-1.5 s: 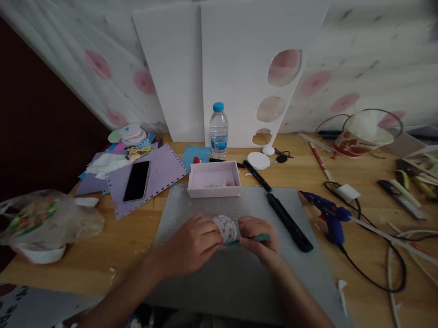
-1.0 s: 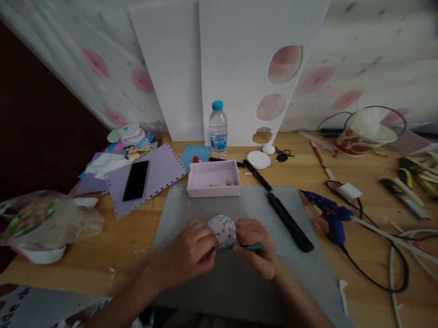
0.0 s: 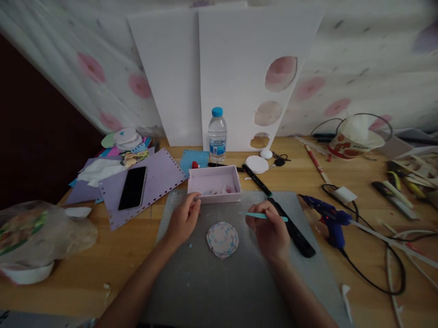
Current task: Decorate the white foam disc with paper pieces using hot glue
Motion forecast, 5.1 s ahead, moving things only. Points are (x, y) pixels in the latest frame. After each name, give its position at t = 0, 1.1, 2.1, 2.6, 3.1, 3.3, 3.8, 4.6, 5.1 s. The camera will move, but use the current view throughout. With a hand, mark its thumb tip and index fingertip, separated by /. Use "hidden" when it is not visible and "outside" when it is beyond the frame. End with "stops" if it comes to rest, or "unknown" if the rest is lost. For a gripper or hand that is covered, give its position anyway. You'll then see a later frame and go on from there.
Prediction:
teal tweezers: (265, 217) (228, 205) (240, 198) (231, 202) (239, 200) (237, 202) (226, 202) (230, 200) (226, 201)
left hand: (199, 203)/(202, 197) (202, 218)/(203, 213) stops
right hand: (266, 210)/(261, 218) (222, 203)/(222, 204) (230, 197)/(230, 196) (224, 199)/(226, 199) (230, 196)/(236, 199) (227, 198)/(232, 202) (222, 200)/(224, 202) (222, 198)/(226, 200) (219, 200)/(221, 200)

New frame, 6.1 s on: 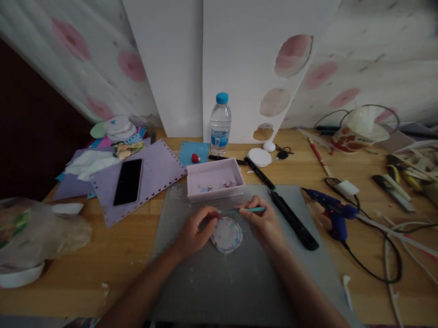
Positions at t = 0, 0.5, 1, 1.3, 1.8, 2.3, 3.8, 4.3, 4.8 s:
teal tweezers: (246, 210) (242, 212) (243, 211) (243, 211) (254, 209) (210, 226) (204, 243) (207, 246) (208, 247)
blue hot glue gun: (333, 209) (333, 209) (333, 209) (333, 209) (333, 209) (333, 209) (278, 214) (261, 217) (258, 218)
tiny light blue paper piece: (221, 212) (218, 215) (218, 213) (218, 214) (226, 200) (202, 207) (214, 213) (218, 216) (219, 217)
left hand: (215, 220)/(220, 216) (215, 217)/(217, 216) (214, 215)/(216, 217) (215, 215)/(217, 218) (214, 214)/(217, 221) (209, 218)/(209, 229) (210, 227)/(201, 235) (214, 230)/(202, 235) (215, 230)/(202, 236)
right hand: (240, 209)/(251, 210) (236, 211)/(247, 211) (236, 210)/(248, 211) (236, 211)/(247, 211) (245, 206)/(258, 212) (212, 235)/(214, 247) (268, 213)/(279, 205) (254, 217)/(260, 211) (252, 218)/(257, 211)

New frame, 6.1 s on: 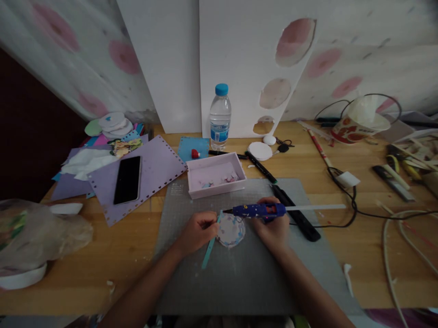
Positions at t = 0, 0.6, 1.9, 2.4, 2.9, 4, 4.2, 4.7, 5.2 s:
teal tweezers: (211, 241) (211, 242) (210, 242) (210, 242) (211, 241) (277, 208) (266, 209) (252, 207) (249, 207)
blue hot glue gun: (259, 211) (260, 212) (337, 203) (339, 204) stops
tiny light blue paper piece: (221, 212) (221, 213) (220, 211) (219, 211) (218, 210) (247, 207) (239, 212) (229, 213) (226, 215)
left hand: (217, 225)/(205, 231) (217, 225)/(205, 231) (215, 225)/(203, 230) (214, 225)/(203, 231) (215, 224)/(204, 232) (231, 239)/(228, 213) (234, 232)/(231, 213) stops
right hand: (255, 213)/(258, 205) (255, 213)/(258, 205) (308, 200)/(319, 202) (325, 208)/(334, 209) unknown

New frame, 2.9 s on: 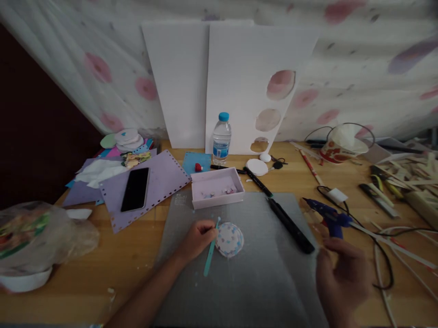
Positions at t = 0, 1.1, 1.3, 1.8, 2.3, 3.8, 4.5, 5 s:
teal tweezers: (212, 248) (272, 217) (262, 217) (250, 216) (247, 216) (245, 220) (246, 224) (255, 216)
tiny light blue paper piece: (219, 219) (245, 215) (238, 220) (229, 221) (226, 223) (223, 221) hidden hidden
left hand: (216, 231)/(206, 239) (231, 246)/(229, 221) (234, 241)/(231, 223) (234, 238)/(231, 220) (234, 241)/(231, 221) (236, 240)/(232, 220) (236, 240)/(232, 220) (228, 225)/(228, 216)

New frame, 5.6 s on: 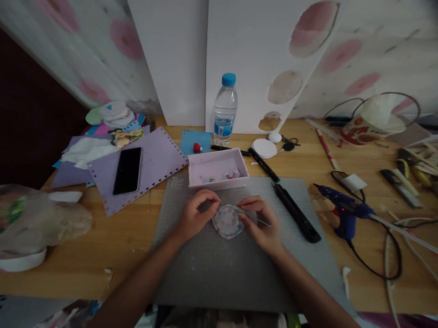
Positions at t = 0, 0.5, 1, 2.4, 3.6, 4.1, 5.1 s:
white foam disc decorated with paper bits: (229, 221) (229, 221) (229, 221) (229, 221) (222, 213) stops
teal tweezers: (248, 214) (248, 216) (256, 215) (272, 204) (276, 211) (265, 218) (259, 224)
left hand: (218, 203)/(220, 204) (217, 205)/(220, 205) (226, 216)/(230, 217) (225, 225)/(232, 226) (216, 224)/(225, 198) (210, 224)/(225, 202) (227, 229)/(225, 201)
right hand: (240, 215)/(243, 212) (242, 214)/(247, 216) (256, 212)/(263, 218) (272, 200)/(278, 209) (255, 204)/(257, 203) (246, 215)/(248, 210) (242, 221)/(241, 217)

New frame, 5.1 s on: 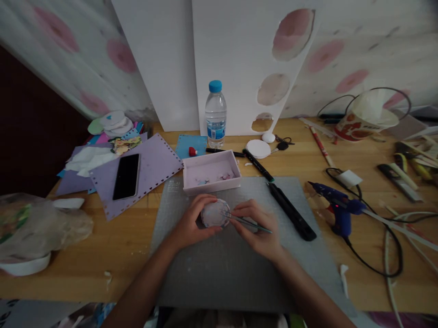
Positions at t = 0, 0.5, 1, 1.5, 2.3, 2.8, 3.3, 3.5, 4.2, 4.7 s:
teal tweezers: (248, 223) (244, 230) (244, 233) (244, 231) (245, 232) (243, 233) (242, 232) (241, 235) (251, 227) (270, 204)
left hand: (221, 230)/(218, 202) (221, 228)/(220, 201) (221, 231)/(223, 206) (221, 230)/(224, 207) (221, 230)/(223, 207) (221, 230)/(222, 207) (220, 229)/(220, 208) (220, 229)/(220, 209) (219, 229)/(220, 207) (169, 201)/(172, 188)
right hand: (233, 221)/(231, 217) (231, 227)/(224, 220) (232, 228)/(223, 224) (232, 228)/(225, 226) (232, 228)/(225, 227) (230, 230)/(224, 226) (232, 229)/(225, 224) (231, 232)/(223, 226) (234, 224)/(231, 220) (256, 199)/(257, 204)

